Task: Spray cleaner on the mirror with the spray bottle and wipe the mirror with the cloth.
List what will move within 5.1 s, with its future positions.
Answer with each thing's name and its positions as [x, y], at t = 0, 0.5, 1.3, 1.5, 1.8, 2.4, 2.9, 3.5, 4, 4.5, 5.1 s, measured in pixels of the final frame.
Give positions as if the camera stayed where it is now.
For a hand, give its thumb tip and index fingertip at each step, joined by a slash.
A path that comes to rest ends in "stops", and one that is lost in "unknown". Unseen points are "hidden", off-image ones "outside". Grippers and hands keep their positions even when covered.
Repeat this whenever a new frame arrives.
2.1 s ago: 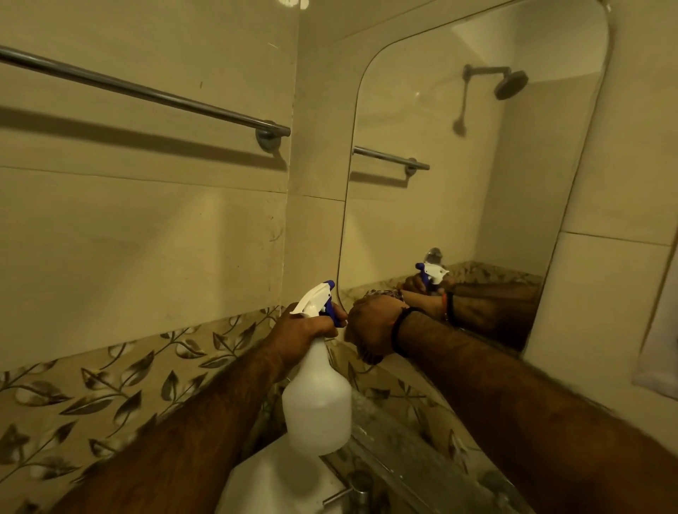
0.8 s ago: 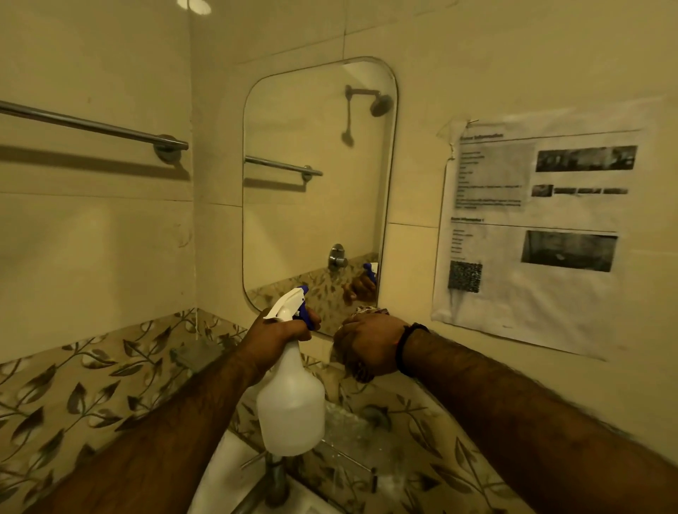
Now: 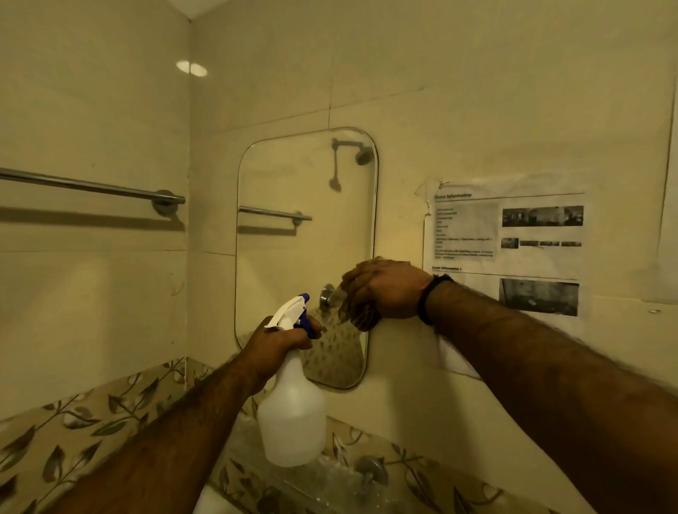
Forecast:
white spray bottle with blue nozzle: [291, 395] [287, 365] [277, 345] [274, 344] [264, 345] [234, 345] [221, 348] [219, 343] [216, 356] [207, 390] [200, 422]
brown striped cloth: [361, 297] [351, 227] [359, 152] [356, 146] [347, 143] [304, 148] [279, 155] [259, 172] [250, 224] [247, 285] [259, 340]
left hand: [309, 343]/[317, 328] [304, 314]/[312, 300] [294, 297]/[292, 275] [291, 297]/[284, 272] [283, 299]/[286, 283] [251, 302]/[260, 289] [240, 305]/[244, 292] [236, 301]/[242, 290] [233, 312]/[241, 303] [224, 345]/[235, 331] [218, 369]/[209, 352]
right hand: [366, 307]/[346, 301] [359, 240]/[343, 225] [351, 182]/[354, 143] [341, 174]/[349, 135] [323, 170]/[336, 129] [281, 173]/[292, 134] [257, 177]/[266, 143] [249, 194]/[245, 165] [241, 246]/[231, 223] [240, 309]/[225, 288] [252, 366]/[230, 351]

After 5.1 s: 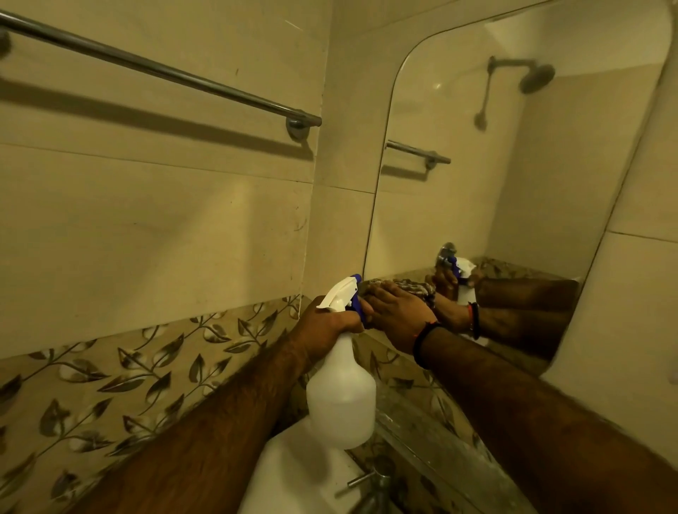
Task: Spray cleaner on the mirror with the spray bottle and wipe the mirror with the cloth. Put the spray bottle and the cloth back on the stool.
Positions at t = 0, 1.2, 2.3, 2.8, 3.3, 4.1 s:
white spray bottle with blue nozzle: [340, 377] [425, 432] hidden outside outside outside
brown striped cloth: [390, 296] [502, 341] hidden outside outside outside
left hand: [362, 324]/[349, 302] [463, 366]/[461, 340] unknown
right hand: [381, 322]/[357, 302] [486, 358]/[482, 339] unknown

